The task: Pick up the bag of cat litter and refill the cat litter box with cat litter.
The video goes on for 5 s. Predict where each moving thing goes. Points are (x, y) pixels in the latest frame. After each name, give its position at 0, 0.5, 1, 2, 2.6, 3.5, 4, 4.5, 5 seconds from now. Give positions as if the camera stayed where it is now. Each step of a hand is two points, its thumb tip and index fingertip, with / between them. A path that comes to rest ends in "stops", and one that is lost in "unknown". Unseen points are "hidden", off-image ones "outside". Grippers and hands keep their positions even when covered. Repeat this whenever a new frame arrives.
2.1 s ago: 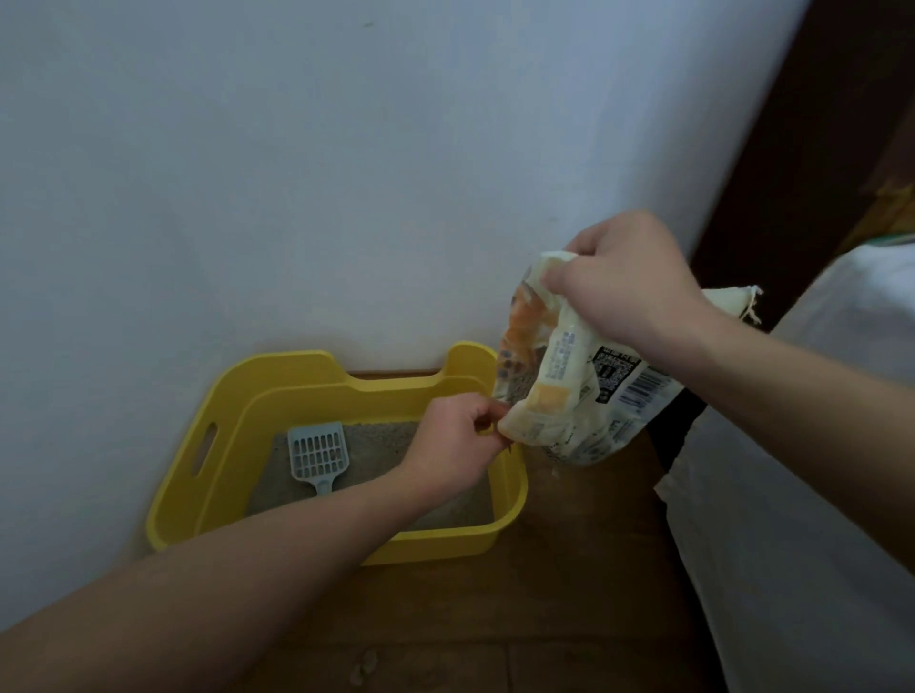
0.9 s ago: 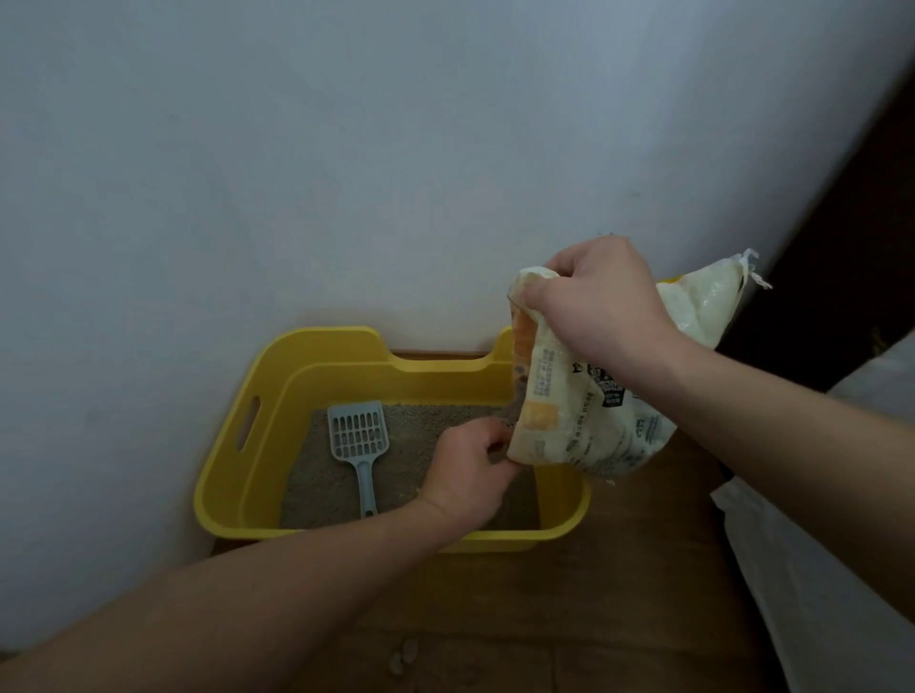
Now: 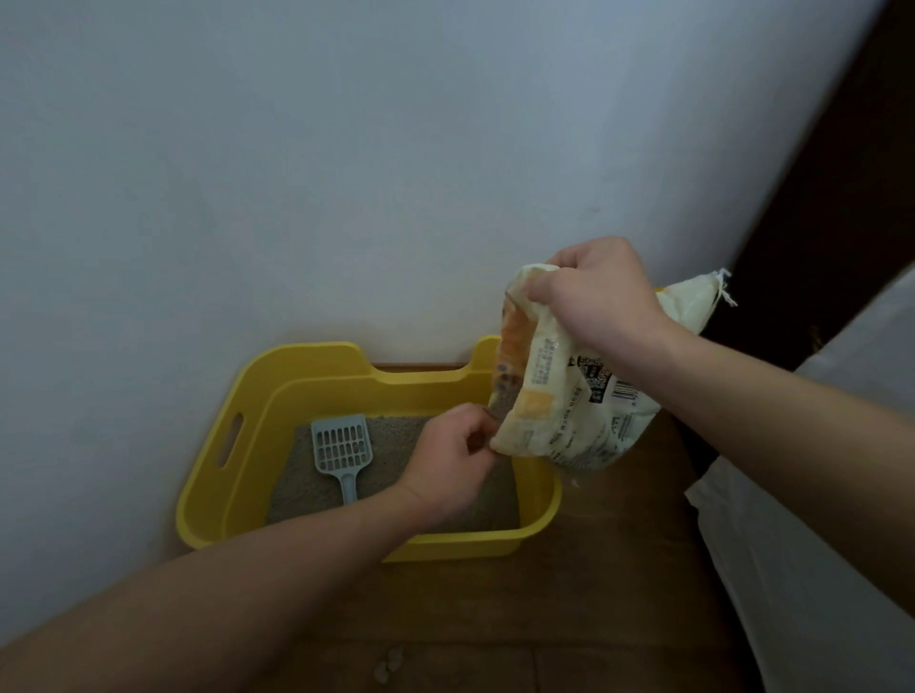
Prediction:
cat litter bag: (583, 376) (596, 373) (605, 365) (615, 324) (583, 324) (617, 357) (663, 409) (639, 437) (622, 455)
left hand: (502, 447)/(506, 439) (507, 442)/(508, 430) (511, 429)/(516, 414) (491, 374)/(505, 380) (444, 325)/(457, 335) (570, 328)/(577, 335) (684, 399)/(683, 404) (681, 453)/(681, 453) (651, 490)/(658, 493)
right hand: (531, 294)/(532, 310) (553, 288)/(558, 295) (575, 277)/(581, 286) (615, 209)/(621, 229) (625, 209)/(655, 219) (705, 251)/(703, 266) (663, 279)/(665, 282) (611, 341)/(615, 340) (613, 374)/(610, 371)

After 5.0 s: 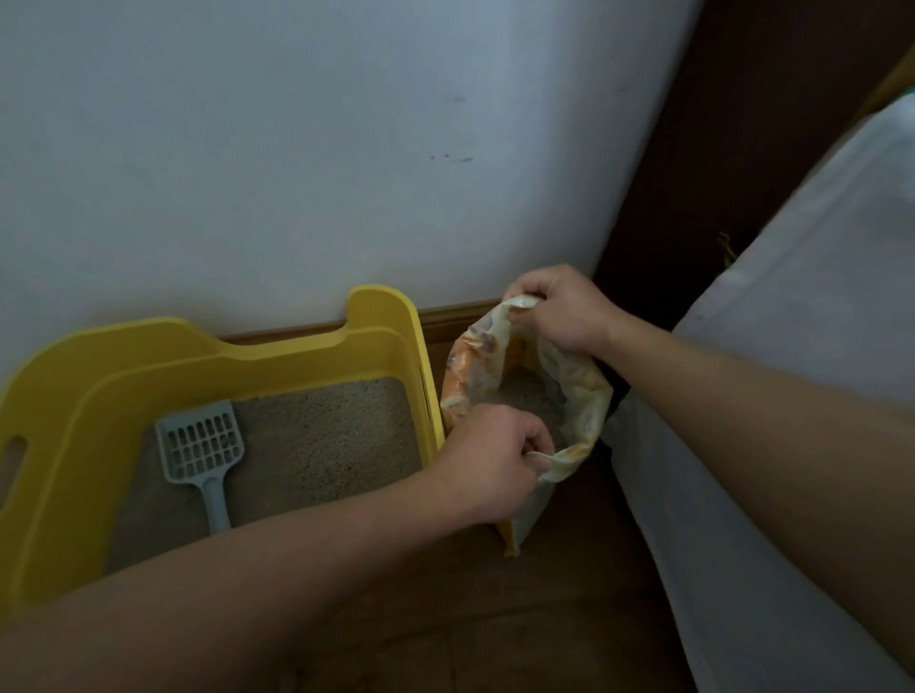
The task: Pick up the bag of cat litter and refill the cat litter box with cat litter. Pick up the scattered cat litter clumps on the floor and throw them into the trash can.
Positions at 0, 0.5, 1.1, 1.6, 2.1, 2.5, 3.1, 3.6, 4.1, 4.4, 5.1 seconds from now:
cat litter bag: (526, 407) (523, 427) (524, 427) (508, 455) stops
left hand: (552, 452)/(560, 456) (553, 455)/(558, 451) (568, 471)/(559, 429) (546, 418)/(535, 383) (338, 396)/(330, 350) (46, 545)/(32, 493) outside outside outside/(252, 664) outside/(273, 672) outside/(256, 691)
right hand: (510, 315)/(505, 311) (497, 339)/(490, 331) (501, 332)/(494, 313) (498, 314)/(495, 277) (341, 335)/(335, 280) (93, 482)/(87, 413) outside outside outside/(268, 664) outside/(274, 661) outside/(263, 683)

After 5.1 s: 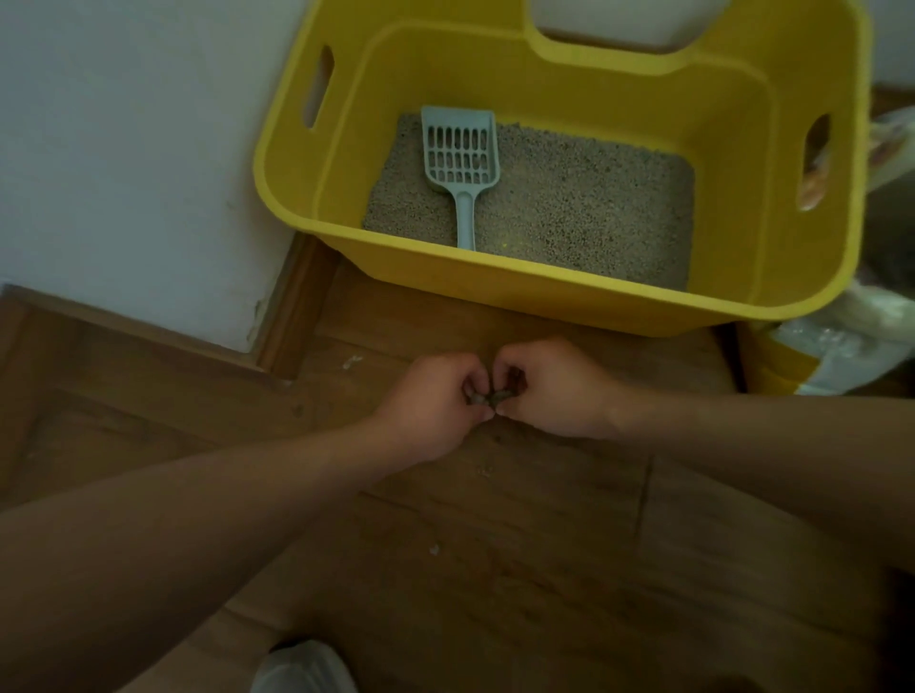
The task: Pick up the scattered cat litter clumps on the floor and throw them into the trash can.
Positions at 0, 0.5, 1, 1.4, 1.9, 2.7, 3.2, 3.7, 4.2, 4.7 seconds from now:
grey cat litter clumps: (479, 397) (425, 405) (423, 438) (427, 430) (384, 424) (361, 427) (366, 439) (396, 493) (435, 545) (431, 541)
grey cat litter clumps: (503, 394) (480, 415) (462, 424) (461, 428) (442, 425) (404, 431) (411, 431) (444, 450) (472, 461) (473, 461)
left hand: (492, 411)/(488, 394) (451, 416)/(444, 403) (427, 452)/(428, 408) (440, 447)/(440, 413) (395, 441)/(390, 413) (373, 445)/(367, 418) (376, 456)/(370, 429) (414, 506)/(408, 484) (437, 547)/(442, 539) (430, 539)/(434, 536)
right hand: (497, 407)/(495, 392) (473, 430)/(465, 417) (450, 445)/(449, 417) (447, 444)/(450, 432) (429, 441)/(422, 410) (400, 443)/(388, 419) (409, 444)/(400, 430) (441, 472)/(444, 449) (466, 481)/(470, 454) (469, 482)/(474, 458)

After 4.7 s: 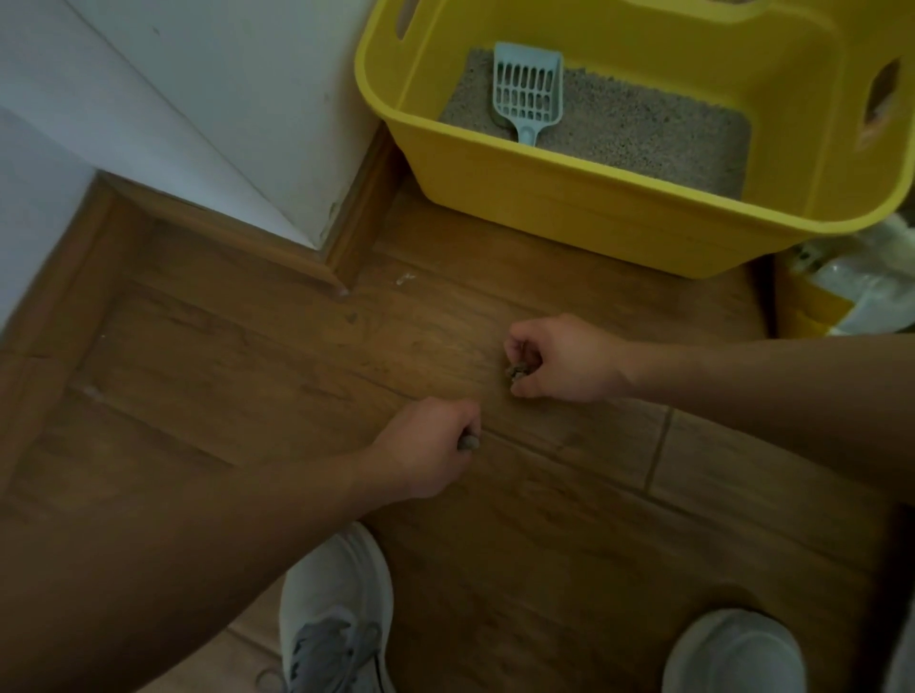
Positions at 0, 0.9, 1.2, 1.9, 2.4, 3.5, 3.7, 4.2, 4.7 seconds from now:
grey cat litter clumps: (469, 442) (475, 374) (472, 370) (495, 339) (558, 234) hidden hidden hidden hidden
grey cat litter clumps: (516, 372) (529, 378) (522, 382) (537, 346) (628, 229) hidden hidden hidden hidden
left hand: (468, 441)/(472, 437) (477, 389)/(476, 372) (475, 384)/(474, 368) (501, 355)/(498, 339) (568, 262)/(564, 232) unknown
right hand: (510, 390)/(519, 367) (522, 393)/(510, 362) (517, 390)/(521, 384) (525, 359)/(531, 344) (605, 256)/(611, 227) unknown

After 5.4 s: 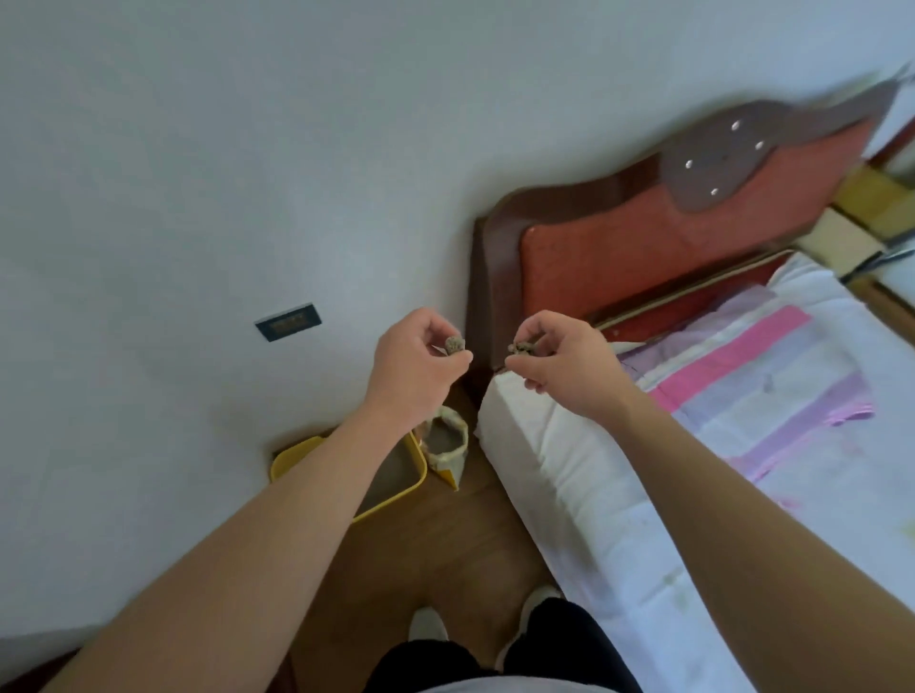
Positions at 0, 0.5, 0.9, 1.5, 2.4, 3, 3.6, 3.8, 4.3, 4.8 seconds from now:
grey cat litter clumps: (453, 344) (708, 394) (914, 475) outside hidden hidden hidden hidden hidden hidden
grey cat litter clumps: (522, 347) (809, 432) outside outside hidden hidden hidden hidden hidden hidden
left hand: (469, 351)/(459, 340) (718, 414)/(716, 397) (907, 495)/outside outside unknown
right hand: (507, 356)/(516, 347) (787, 439)/(803, 432) outside outside unknown

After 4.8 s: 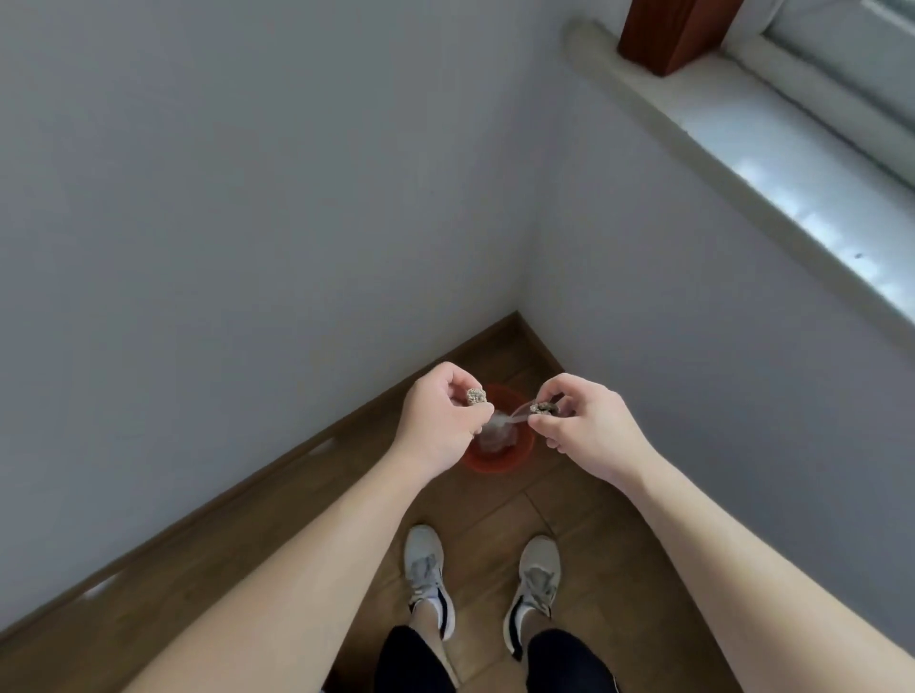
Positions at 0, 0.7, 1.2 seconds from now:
grey cat litter clumps: (476, 397) (488, 408) (491, 418)
grey cat litter clumps: (543, 407) (512, 414) (500, 412)
right hand: (529, 412)/(536, 408) (504, 419)/(506, 412) (495, 425)/(498, 410)

